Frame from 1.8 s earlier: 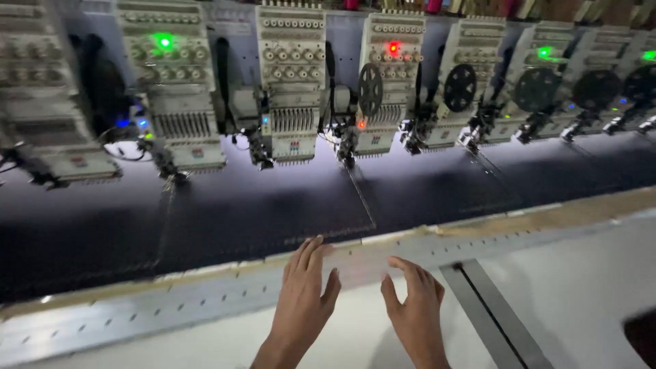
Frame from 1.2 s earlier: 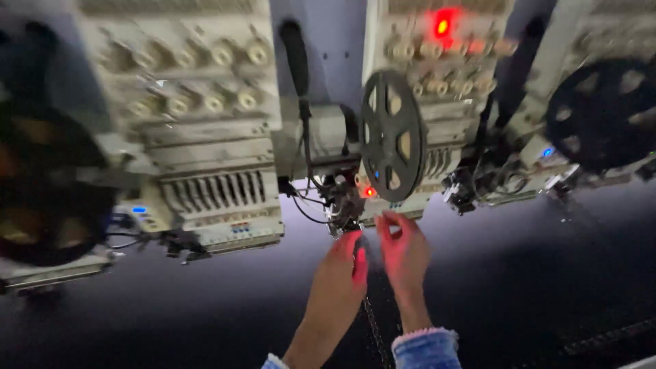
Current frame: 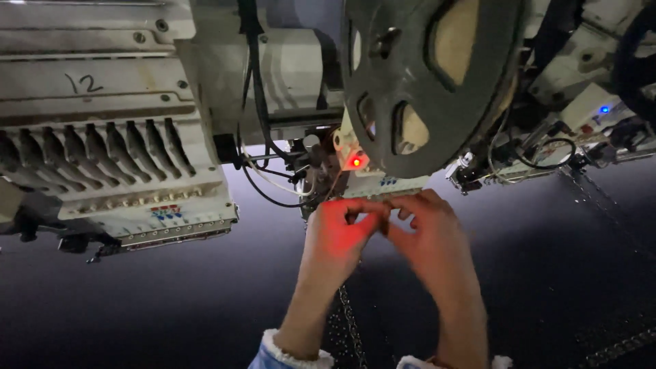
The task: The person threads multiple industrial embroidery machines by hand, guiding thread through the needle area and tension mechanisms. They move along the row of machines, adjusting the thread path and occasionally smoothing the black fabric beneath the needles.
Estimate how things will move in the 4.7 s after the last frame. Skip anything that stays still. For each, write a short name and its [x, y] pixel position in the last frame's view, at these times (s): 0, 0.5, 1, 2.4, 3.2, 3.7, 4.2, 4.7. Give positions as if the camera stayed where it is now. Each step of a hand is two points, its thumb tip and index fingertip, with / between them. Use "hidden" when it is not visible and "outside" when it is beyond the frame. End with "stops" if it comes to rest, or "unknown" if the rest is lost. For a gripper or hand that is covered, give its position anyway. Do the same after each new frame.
thin embroidery thread: [387, 206] [377, 183] [367, 173] [357, 218] [351, 204] stops
left hand: [374, 220]/[391, 223] [369, 187]/[373, 188] [355, 183]/[358, 190] [354, 217]/[350, 226] [346, 205]/[341, 216] [344, 205]/[339, 215] [343, 206]/[337, 216] [345, 211]/[334, 222]
right hand: [381, 224]/[383, 204] [386, 183]/[386, 180] [381, 168]/[386, 162] [361, 212]/[359, 213] [359, 197]/[358, 196] stops

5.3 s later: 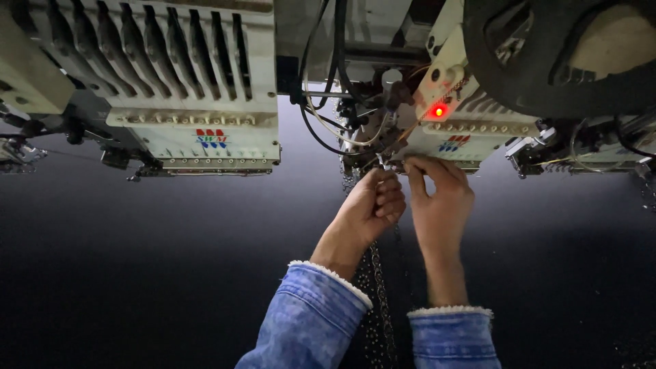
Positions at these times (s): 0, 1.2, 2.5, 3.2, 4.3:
thin embroidery thread: [399, 167] [382, 211] [398, 212] [385, 207] [382, 205]
left hand: [393, 170]/[380, 184] [373, 198]/[382, 201] [387, 196]/[392, 191] [376, 206]/[381, 201] [379, 204]/[376, 203]
right hand: [411, 163]/[411, 159] [391, 211]/[386, 218] [416, 243]/[403, 230] [395, 212]/[389, 216] [393, 211]/[389, 204]

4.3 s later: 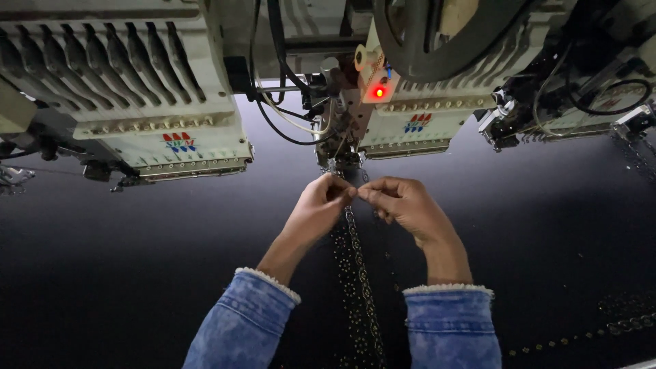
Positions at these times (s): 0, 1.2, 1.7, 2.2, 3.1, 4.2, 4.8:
thin embroidery thread: [356, 192] [358, 166] [358, 166] [358, 165] [366, 161] [370, 158] [364, 166]
left hand: [354, 191]/[352, 190] [335, 170]/[337, 190] [337, 172]/[338, 191] [339, 174]/[340, 183] [361, 173]/[361, 152] [358, 173]/[356, 166] [232, 204]/[242, 207]
right hand: [365, 196]/[361, 190] [371, 172]/[374, 168] [368, 168]/[372, 166] [367, 170]/[372, 165] [374, 165]/[377, 161] [389, 169]/[380, 159] [379, 180]/[364, 162]

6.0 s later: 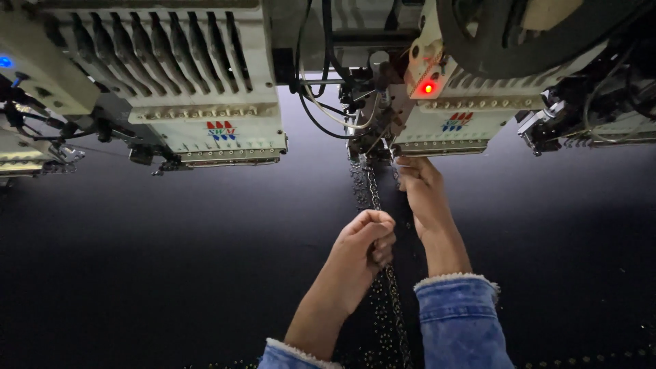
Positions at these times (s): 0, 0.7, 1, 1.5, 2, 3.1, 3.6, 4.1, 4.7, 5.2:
thin embroidery thread: [395, 190] [429, 221] [421, 188] [420, 192] hidden hidden hidden hidden hidden hidden
left hand: [390, 227]/[388, 228] [416, 285]/[421, 281] [412, 264]/[413, 261] [400, 260]/[400, 260] unknown
right hand: [408, 174]/[396, 163] [439, 172]/[440, 179] [441, 144]/[427, 136] [447, 161]/[429, 159] unknown

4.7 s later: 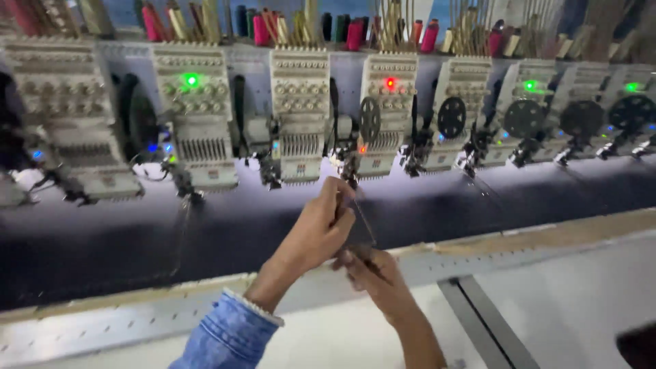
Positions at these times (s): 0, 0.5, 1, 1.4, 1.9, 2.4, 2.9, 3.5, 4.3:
left hand: [346, 211]/[349, 200] outside unknown
right hand: [347, 257]/[339, 271] outside unknown

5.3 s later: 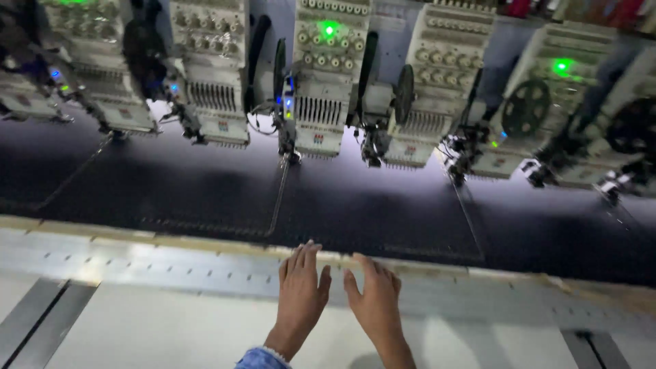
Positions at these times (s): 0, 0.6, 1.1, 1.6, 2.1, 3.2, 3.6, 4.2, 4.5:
left hand: [327, 270]/[322, 248] [346, 194]/[337, 180] [360, 179]/[354, 166] [371, 158]/[372, 157] [387, 144]/[386, 145] [391, 148]/[391, 150] [383, 136]/[383, 136] [388, 153]/[393, 149] [392, 151]/[394, 151]
right hand: [346, 273]/[352, 257] [349, 196]/[354, 182] [390, 154]/[390, 155] [389, 151]/[388, 150] [396, 133]/[396, 130] [398, 138]/[395, 142] [392, 138]/[389, 142] [395, 135]/[392, 139] [397, 132]/[393, 137]

